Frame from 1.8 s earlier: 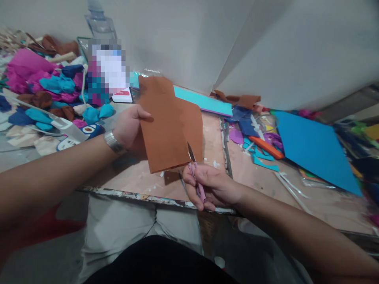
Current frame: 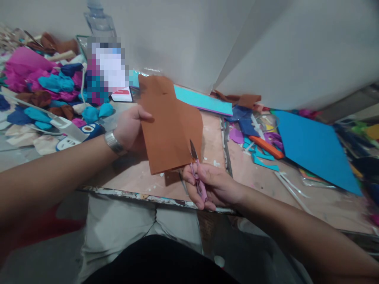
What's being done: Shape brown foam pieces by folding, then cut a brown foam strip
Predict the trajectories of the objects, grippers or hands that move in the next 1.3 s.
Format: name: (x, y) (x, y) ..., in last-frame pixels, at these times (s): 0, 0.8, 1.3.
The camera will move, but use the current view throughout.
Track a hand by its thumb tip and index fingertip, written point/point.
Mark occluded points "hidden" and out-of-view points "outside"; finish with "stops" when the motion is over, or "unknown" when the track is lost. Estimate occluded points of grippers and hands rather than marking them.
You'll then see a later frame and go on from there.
right hand: (196, 166)/(192, 182) (196, 165)/(186, 184) (190, 171)/(192, 179)

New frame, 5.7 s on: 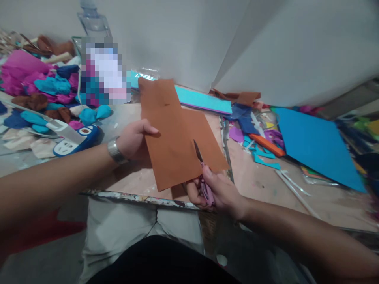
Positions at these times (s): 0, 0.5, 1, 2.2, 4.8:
right hand: (200, 165)/(202, 204) (202, 162)/(205, 206) (198, 167)/(202, 204) (194, 164)/(198, 194) (196, 160)/(201, 193)

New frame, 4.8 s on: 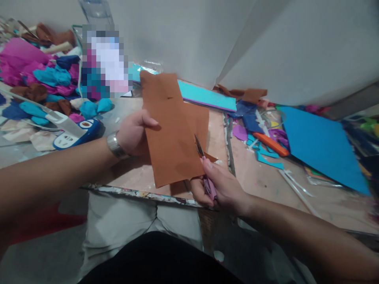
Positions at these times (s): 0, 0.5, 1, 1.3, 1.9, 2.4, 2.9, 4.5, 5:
brown foam sheet: (175, 132) (176, 134) (175, 133) (175, 133) (175, 132) (176, 131) (176, 129) (182, 138) (185, 140)
pink-handled scissors: (205, 167) (205, 166) (205, 167) (205, 167) (204, 167) (205, 167) (208, 158) (201, 165) (204, 163)
left hand: (160, 121)/(182, 119) (160, 126)/(183, 119) (159, 125)/(183, 117) (159, 125)/(183, 117) (160, 115)/(181, 110) (162, 115)/(181, 112) (159, 112)/(181, 112) (158, 129)/(184, 126) (160, 134)/(189, 132)
right hand: (201, 156)/(204, 191) (201, 157)/(200, 189) (202, 155)/(199, 192) (201, 156)/(197, 189) (199, 157)/(199, 188) (200, 156)/(195, 185) (199, 164)/(197, 168) (197, 164)/(183, 165) unknown

